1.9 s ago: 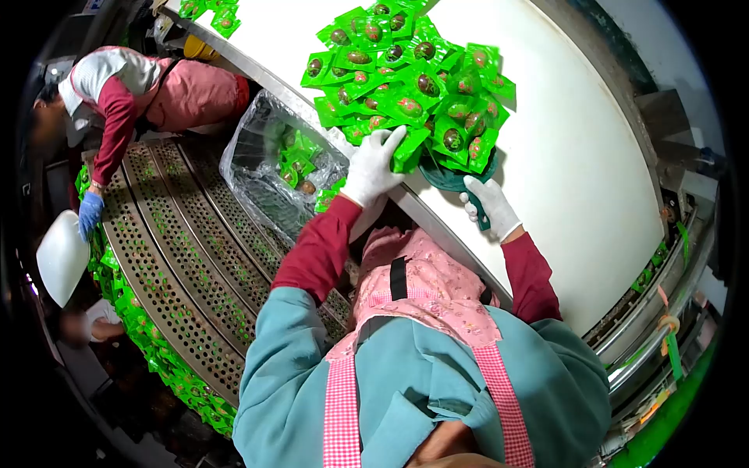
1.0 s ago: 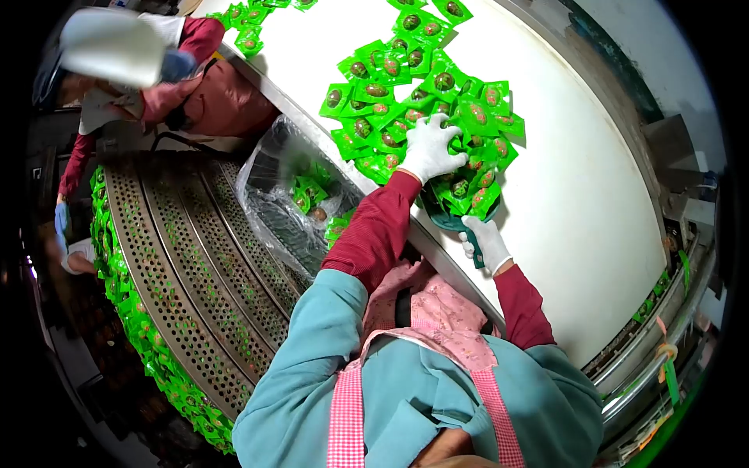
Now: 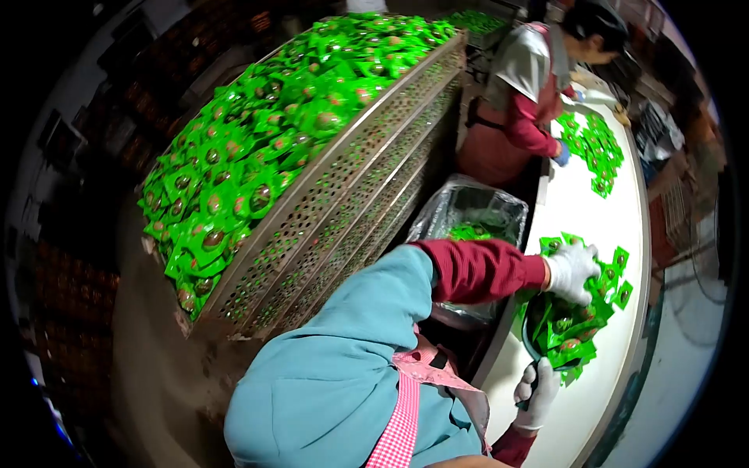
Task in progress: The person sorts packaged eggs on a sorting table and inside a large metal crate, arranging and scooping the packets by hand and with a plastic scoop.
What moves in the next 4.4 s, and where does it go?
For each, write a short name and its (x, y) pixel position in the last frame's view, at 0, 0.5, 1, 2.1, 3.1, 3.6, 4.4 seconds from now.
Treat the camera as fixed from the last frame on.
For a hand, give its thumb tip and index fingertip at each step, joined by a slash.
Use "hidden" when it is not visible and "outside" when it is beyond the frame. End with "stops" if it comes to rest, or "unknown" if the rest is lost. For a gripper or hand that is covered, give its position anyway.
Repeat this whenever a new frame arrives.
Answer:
dark green plastic scoop: (541, 330) (367, 86) (234, 85) (253, 42) (491, 224) (511, 290) (513, 300)
bunch of green egg packets: (571, 316) (378, 44) (233, 90) (246, 72) hidden hidden hidden
left hand: (583, 301)/(589, 277) (380, 11)/outside (226, 80)/(219, 73) (243, 105)/(231, 93) (248, 99)/(246, 84) (424, 178)/(442, 164) (427, 213)/(438, 202)
right hand: (546, 359)/(538, 369) (398, 97)/(420, 131) (243, 89)/(249, 87) (285, 46)/(288, 43) (474, 274)/(472, 279) (495, 324)/(516, 323) (499, 330)/(522, 331)

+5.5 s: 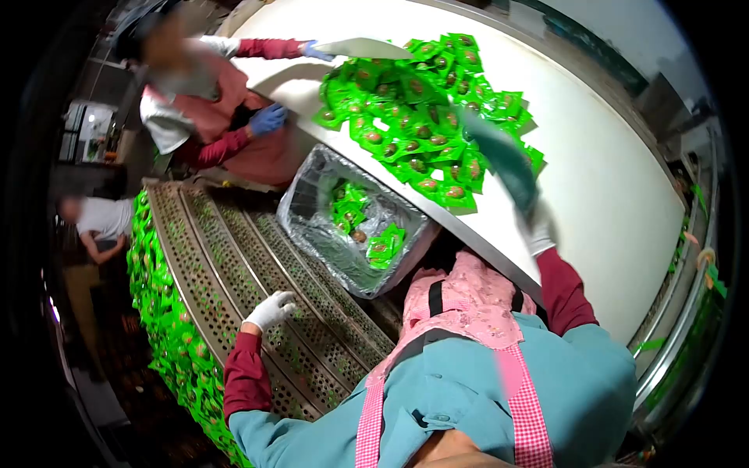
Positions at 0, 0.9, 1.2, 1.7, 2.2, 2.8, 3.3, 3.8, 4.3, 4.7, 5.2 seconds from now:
dark green plastic scoop: (503, 161) (490, 29) (448, 29) (474, 72) (472, 136) (548, 136) (491, 149) (566, 212) (475, 165) (471, 164) (477, 167)
left hand: (293, 306)/(292, 294) (411, 162)/(392, 150) (406, 160)/(389, 145) (402, 155)/(384, 143) (405, 160)/(387, 145) (403, 161)/(386, 145) (405, 160)/(389, 142) (434, 118)/(411, 101) (440, 120)/(430, 109) (445, 122)/(428, 104) (445, 122)/(432, 113)
right hand: (513, 209)/(520, 199) (510, 49)/(518, 39) (481, 47)/(484, 38) (504, 102)/(510, 81) (522, 168)/(516, 139) (565, 173)/(579, 157) (518, 189)/(535, 159) (598, 218)/(604, 230) (484, 168)/(487, 176) (472, 173)/(473, 179) (485, 176)/(489, 181)

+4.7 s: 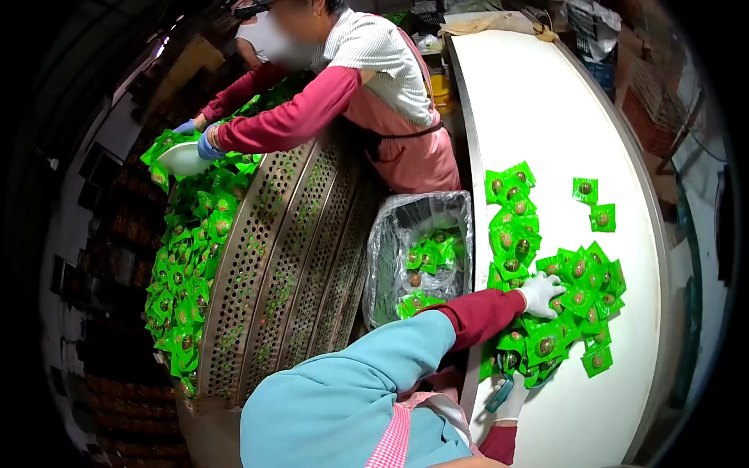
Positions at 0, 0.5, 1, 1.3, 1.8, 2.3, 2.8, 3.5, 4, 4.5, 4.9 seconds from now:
dark green plastic scoop: (527, 363) (526, 369) (522, 373) (507, 375) (428, 374) (170, 352) (144, 312) (165, 261) (316, 272) (590, 365) outside
bunch of green egg packets: (538, 333) (537, 349) (530, 352) (514, 352) (424, 334) (171, 304) (156, 319) (171, 328) hidden hidden hidden
left hand: (552, 317)/(562, 288) (553, 320)/(555, 299) (550, 318)/(547, 299) (538, 313)/(532, 294) (449, 268)/(439, 249) (164, 260)/(170, 251) (151, 316)/(150, 311) (153, 335)/(150, 327) (156, 353)/(149, 337) (164, 315)/(166, 293) (328, 311)/(353, 297)
right hand: (519, 370)/(515, 372) (521, 381)/(519, 384) (519, 390)/(516, 386) (508, 392)/(504, 388) (430, 387)/(427, 383) (168, 351)/(182, 367) (157, 327)/(165, 323) (187, 293)/(184, 266) (334, 340)/(341, 339) (541, 400)/(552, 398) outside

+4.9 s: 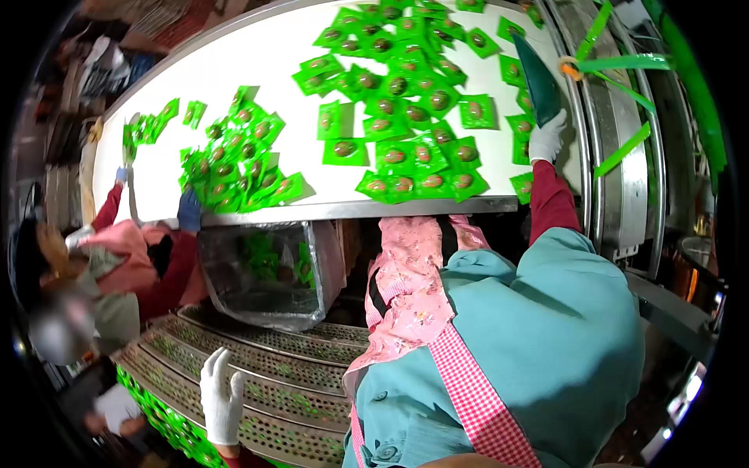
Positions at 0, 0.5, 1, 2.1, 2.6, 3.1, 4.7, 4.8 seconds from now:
dark green plastic scoop: (538, 80) (522, 129) (379, 125) outside (379, 28) (382, 86) (380, 164) (381, 162)
left hand: (241, 379)/(227, 357) (368, 257)/(361, 236) (378, 202)/(366, 187) (360, 253)/(355, 243) (362, 270)/(358, 263) (345, 274)/(340, 265) (349, 265)/(345, 257) (349, 266)/(347, 258)
right hand: (538, 123)/(562, 111) (528, 172)/(554, 157) (416, 166)/(438, 131) (469, 21)/(473, 34) (427, 40)/(432, 45) (448, 101)/(432, 66) (444, 189)/(438, 151) (444, 189)/(437, 152)

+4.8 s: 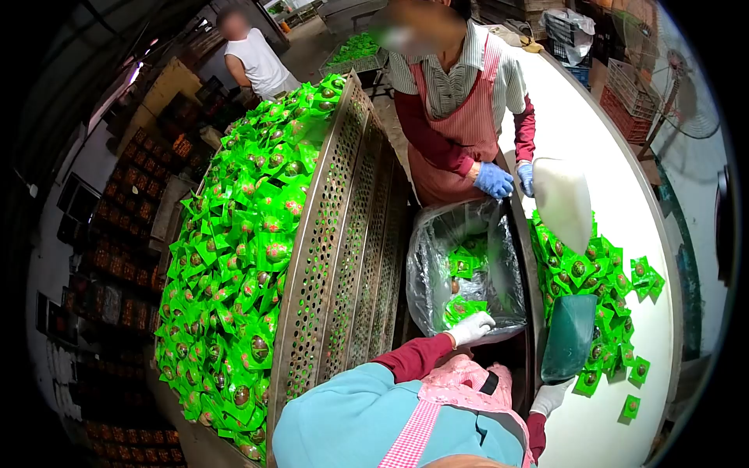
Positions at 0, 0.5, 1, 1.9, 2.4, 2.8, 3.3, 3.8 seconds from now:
dark green plastic scoop: (569, 337) (569, 337) (619, 352) (596, 341) (592, 350) (597, 359) (600, 341) (403, 289)
bunch of green egg packets: hidden hidden (588, 310) (599, 316) (598, 322) (608, 329) (605, 299) (360, 219)
left hand: (487, 328)/(492, 324) (485, 329)/(490, 326) (499, 312)/(507, 307) (607, 289)/(609, 262) (609, 306)/(620, 282) (625, 306)/(638, 284) (614, 281)/(622, 240) (307, 223)/(269, 180)
right hand: (552, 390)/(580, 377) (553, 387)/(577, 376) (584, 390)/(581, 396) (601, 351)/(597, 356) (590, 358)/(585, 359) (598, 367)/(592, 372) (609, 350)/(603, 360) (431, 300)/(434, 302)

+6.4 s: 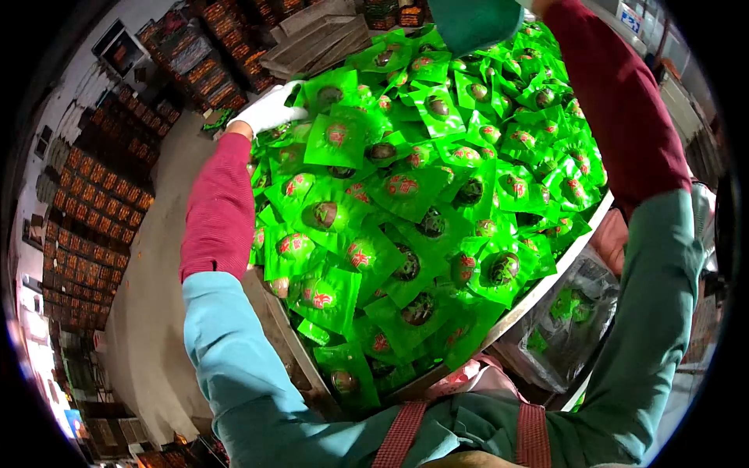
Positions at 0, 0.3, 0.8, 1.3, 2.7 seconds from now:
dark green plastic scoop: (474, 21) (521, 58) (580, 243) (568, 358) outside
left hand: (298, 113)/(299, 87) (270, 97)/(263, 86) (293, 116)/(307, 104) (397, 91)/(400, 62) (609, 371)/(619, 356)
right hand: outside (595, 51)/(602, 38) (620, 289)/(622, 275) (559, 398)/(552, 404) outside

